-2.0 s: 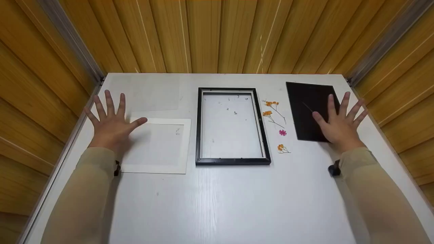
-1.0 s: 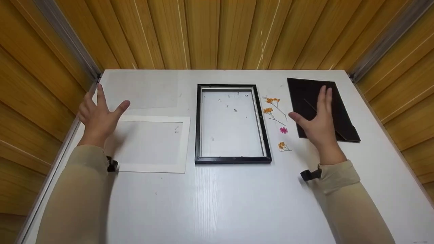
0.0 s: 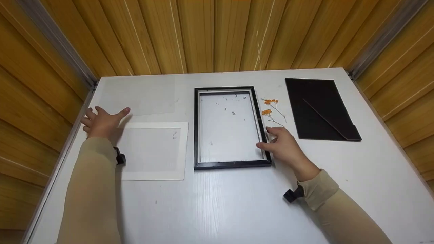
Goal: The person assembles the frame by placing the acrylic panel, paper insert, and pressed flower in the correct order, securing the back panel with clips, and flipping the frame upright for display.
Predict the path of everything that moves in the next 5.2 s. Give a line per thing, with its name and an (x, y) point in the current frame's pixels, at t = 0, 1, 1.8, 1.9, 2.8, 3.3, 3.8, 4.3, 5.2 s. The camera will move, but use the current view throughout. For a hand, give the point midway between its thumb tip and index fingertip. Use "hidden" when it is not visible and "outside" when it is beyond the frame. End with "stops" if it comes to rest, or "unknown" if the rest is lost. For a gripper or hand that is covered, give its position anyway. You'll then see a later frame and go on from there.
clear acrylic panel: (136, 96) (135, 95) (137, 94) (137, 93) (140, 89) (162, 84) (190, 95) (208, 109) (210, 113)
left hand: (114, 110) (114, 115) (103, 100) (104, 99) (110, 97) (123, 88) (153, 88) (175, 99) (180, 103)

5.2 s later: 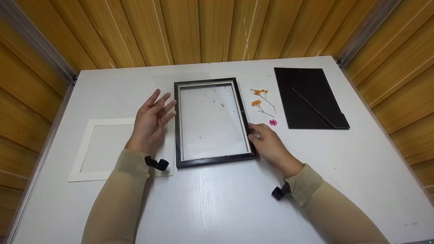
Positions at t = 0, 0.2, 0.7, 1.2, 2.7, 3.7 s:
clear acrylic panel: (198, 106) (199, 106) (203, 110) (206, 114) (210, 120) (210, 120)
left hand: (165, 96) (166, 97) (171, 99) (174, 100) (187, 117) (164, 111)

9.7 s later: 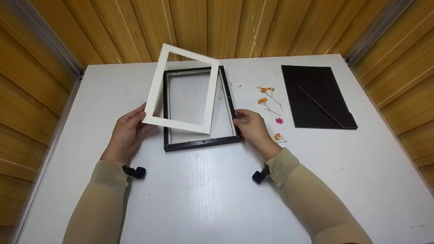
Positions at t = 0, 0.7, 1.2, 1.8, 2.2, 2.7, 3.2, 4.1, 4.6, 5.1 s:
white paper mat insert: (184, 90) (188, 99) (197, 103) stops
left hand: (151, 109) (157, 117) (168, 123) (171, 126) stops
right hand: (237, 118) (237, 118) (237, 117) (237, 119) (237, 119) (237, 119) (236, 120) (232, 126) stops

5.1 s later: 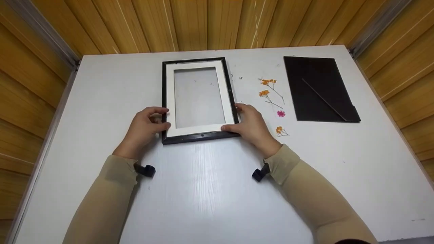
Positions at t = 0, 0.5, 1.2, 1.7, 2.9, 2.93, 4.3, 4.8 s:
left hand: (172, 120) (172, 121) (172, 120) (172, 120) (184, 120) stops
right hand: (232, 118) (228, 117) (228, 118) (228, 118) (289, 102) (289, 102) (289, 118) (286, 115)

